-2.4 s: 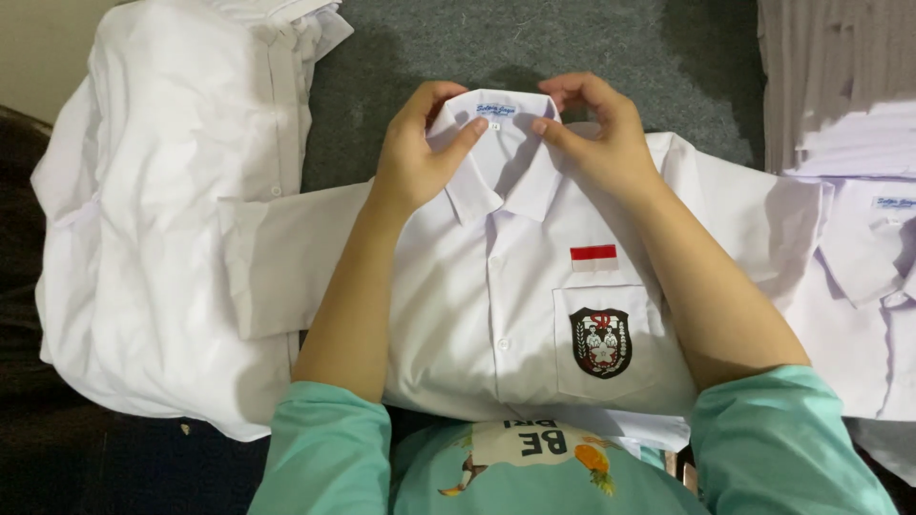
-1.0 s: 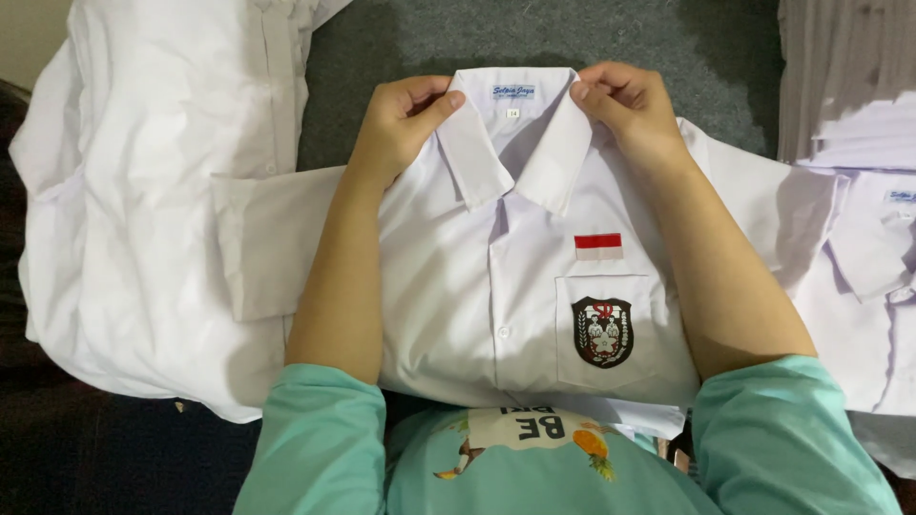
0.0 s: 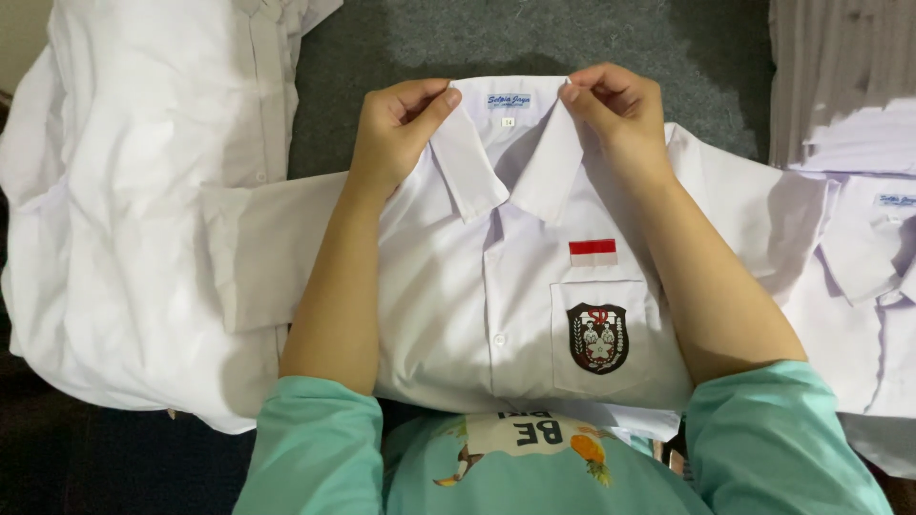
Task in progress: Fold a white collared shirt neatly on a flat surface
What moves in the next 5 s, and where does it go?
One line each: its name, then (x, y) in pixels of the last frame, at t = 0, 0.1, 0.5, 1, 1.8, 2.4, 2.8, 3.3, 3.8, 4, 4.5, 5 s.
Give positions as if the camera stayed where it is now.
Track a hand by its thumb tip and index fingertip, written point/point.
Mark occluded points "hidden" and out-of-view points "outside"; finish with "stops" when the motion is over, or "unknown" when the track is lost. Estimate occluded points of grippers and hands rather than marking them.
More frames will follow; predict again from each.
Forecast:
white collared shirt with badge: (512, 276) (510, 274) (510, 272) (509, 273) (506, 277) (511, 275) (511, 276) (509, 279) (511, 273) (510, 277) (513, 277) (493, 282)
left hand: (455, 95)/(460, 108) (455, 95)/(460, 110) (456, 93)/(462, 107) (442, 96)/(441, 117) (414, 113)/(418, 75) (478, 153)/(449, 94) (482, 165)/(450, 95) (467, 161)/(448, 89) (503, 160)/(456, 111) (496, 161)/(461, 115) (458, 179)/(417, 115) (245, 192)/(240, 191)
right hand: (563, 86)/(569, 90) (564, 87)/(569, 90) (567, 86)/(571, 94) (577, 73)/(555, 94) (577, 98)/(588, 87) (508, 146)/(529, 72) (497, 162)/(528, 79) (499, 146)/(530, 77) (510, 150)/(513, 88) (505, 147)/(514, 90) (507, 143)/(518, 87) (408, 167)/(419, 101)

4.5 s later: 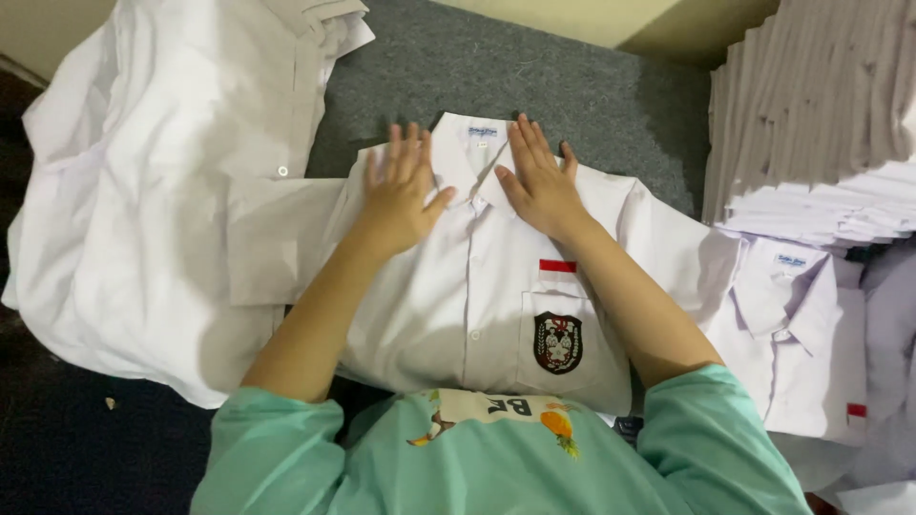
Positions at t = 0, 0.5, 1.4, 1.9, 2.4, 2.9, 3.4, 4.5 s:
white collared shirt with badge: (490, 283) (473, 284) (471, 284) (470, 284) (469, 289) (469, 288) (473, 284) (478, 282)
left hand: (454, 194)/(426, 136) (271, 178)/(268, 177) (156, 197)/(156, 189) (329, 244)/(310, 210) (380, 203)/(368, 170) (413, 211)/(400, 167) (425, 211)/(420, 166) (551, 197)/(548, 155)
right hand: (498, 171)/(512, 127) (413, 179)/(429, 125) (411, 179)/(427, 124) (412, 180)/(426, 125) (391, 238)/(379, 187) (416, 191)/(411, 180) (468, 150)/(465, 134) (659, 134)/(691, 99)

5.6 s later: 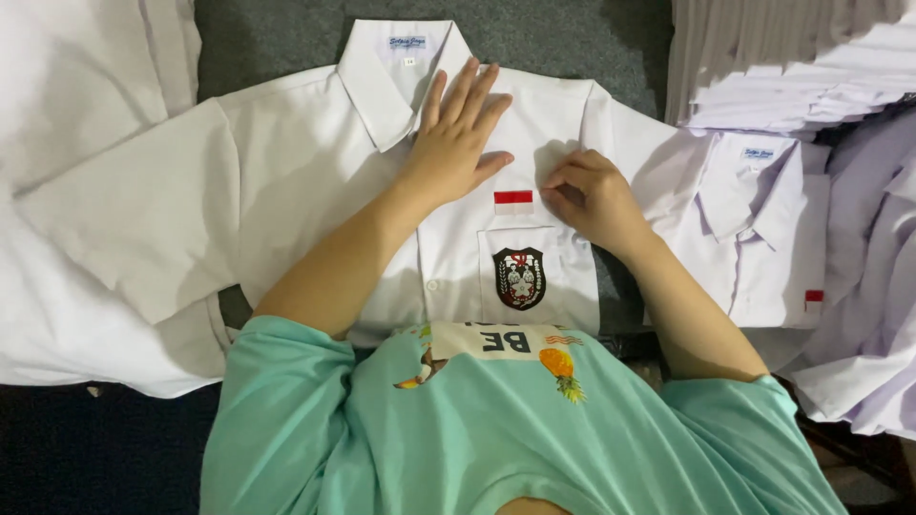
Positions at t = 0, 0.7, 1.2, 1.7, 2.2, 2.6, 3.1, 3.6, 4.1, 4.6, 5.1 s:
left hand: (514, 155)/(509, 99) (529, 178)/(534, 115) (593, 195)/(600, 128) (627, 200)/(616, 124) (645, 196)/(639, 119) (645, 188)/(636, 123) (629, 175)/(624, 105) (633, 208)/(623, 107) (618, 227)/(617, 110) (606, 224)/(615, 113) (593, 223)/(615, 113)
right hand: (545, 190)/(548, 190) (650, 83)/(662, 97) (711, 166)/(712, 182) (667, 219)/(699, 192) (718, 190)/(714, 185) (720, 155)/(721, 152) (751, 145)/(753, 150) (675, 240)/(681, 212) (701, 179)/(719, 154) (618, 187)/(652, 148) (600, 173)/(632, 131)

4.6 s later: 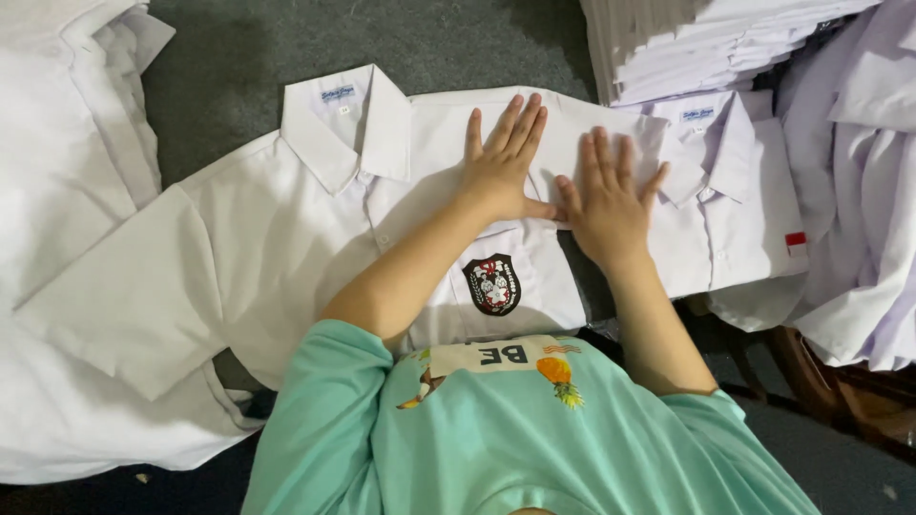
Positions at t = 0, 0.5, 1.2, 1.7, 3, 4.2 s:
left hand: (562, 214)/(542, 109) (551, 217)/(542, 110) (536, 194)/(508, 100) (77, 341)/(27, 347) (76, 314)/(21, 309) (268, 292)/(232, 260)
right hand: (561, 178)/(588, 133) (540, 168)/(564, 122) (581, 151)/(645, 99) (284, 306)/(251, 228) (259, 397)/(176, 372) (190, 266)/(152, 225)

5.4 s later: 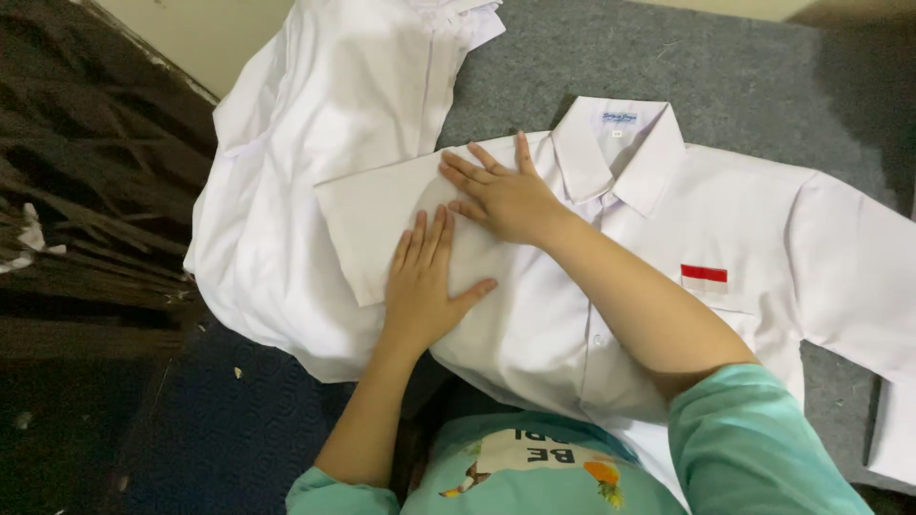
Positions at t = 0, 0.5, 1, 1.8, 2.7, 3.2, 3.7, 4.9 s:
white collared shirt with badge: (608, 300) (608, 301) (610, 303) (611, 299) (602, 297) (613, 282) (509, 228) (530, 239)
left hand: (495, 288)/(449, 218) (484, 271)/(449, 219) (478, 162)/(471, 139) (461, 147)/(457, 146) (540, 140)/(524, 132) (495, 86)/(480, 81) (266, 81)/(254, 94) (267, 286)/(268, 293)
right hand: (451, 207)/(444, 169) (490, 162)/(496, 116) (531, 143)/(533, 130) (527, 140)/(532, 133) (800, 213)/(820, 172) (905, 87)/(914, 82) (593, 9)/outside (723, 450)/(642, 431)

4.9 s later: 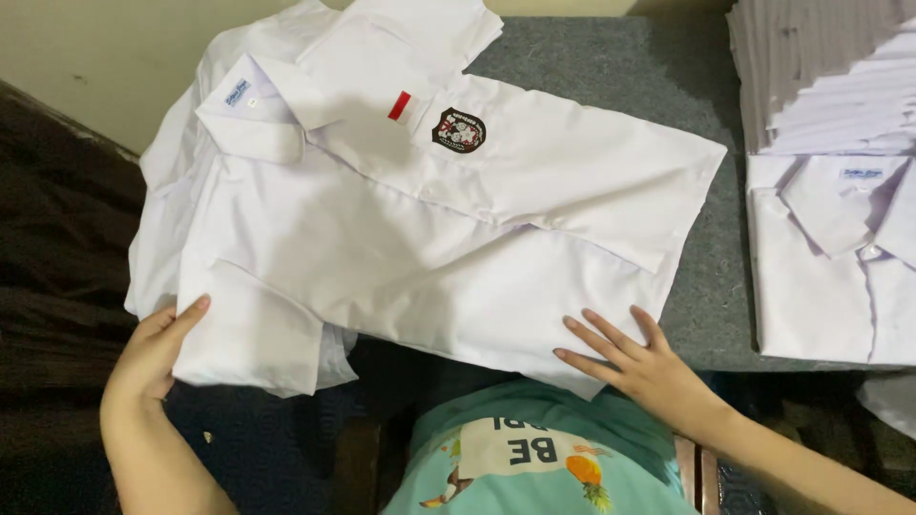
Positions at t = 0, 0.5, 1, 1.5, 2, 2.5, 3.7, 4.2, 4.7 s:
white collared shirt with badge: (444, 215) (439, 224) (436, 284) (478, 155) (477, 163) (477, 191) (469, 191) (497, 202) (490, 181)
left hand: (204, 298)/(209, 309) (177, 356)/(186, 356) unknown
right hand: (635, 357)/(558, 349) (696, 331)/(669, 316) (804, 240)/(784, 241) (732, 145)/(758, 136) (721, 239)/(732, 234) (728, 277)/(736, 289) (693, 167)/(698, 156) (682, 59)/(694, 57) (697, 24)/(713, 9)

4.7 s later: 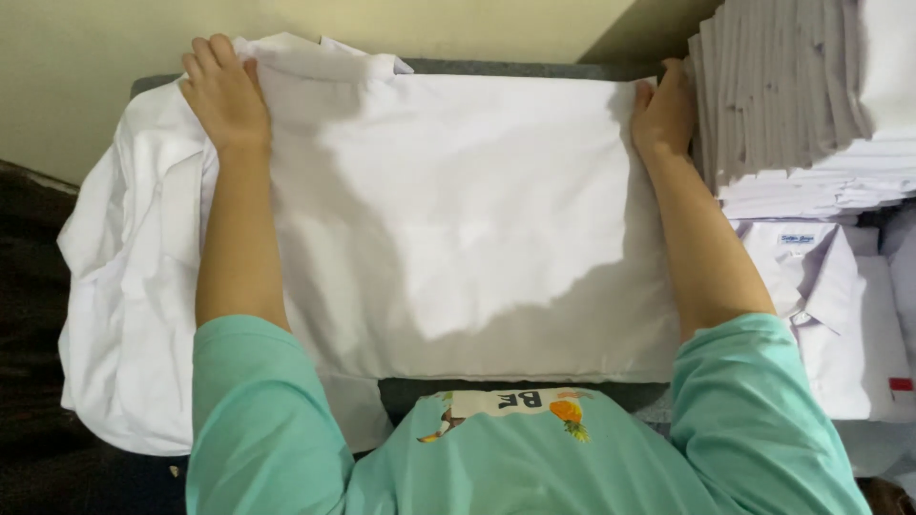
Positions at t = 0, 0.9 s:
left hand: (249, 58)/(229, 50) (398, 159)/(366, 127)
right hand: (650, 76)/(665, 61) (614, 143)/(647, 113)

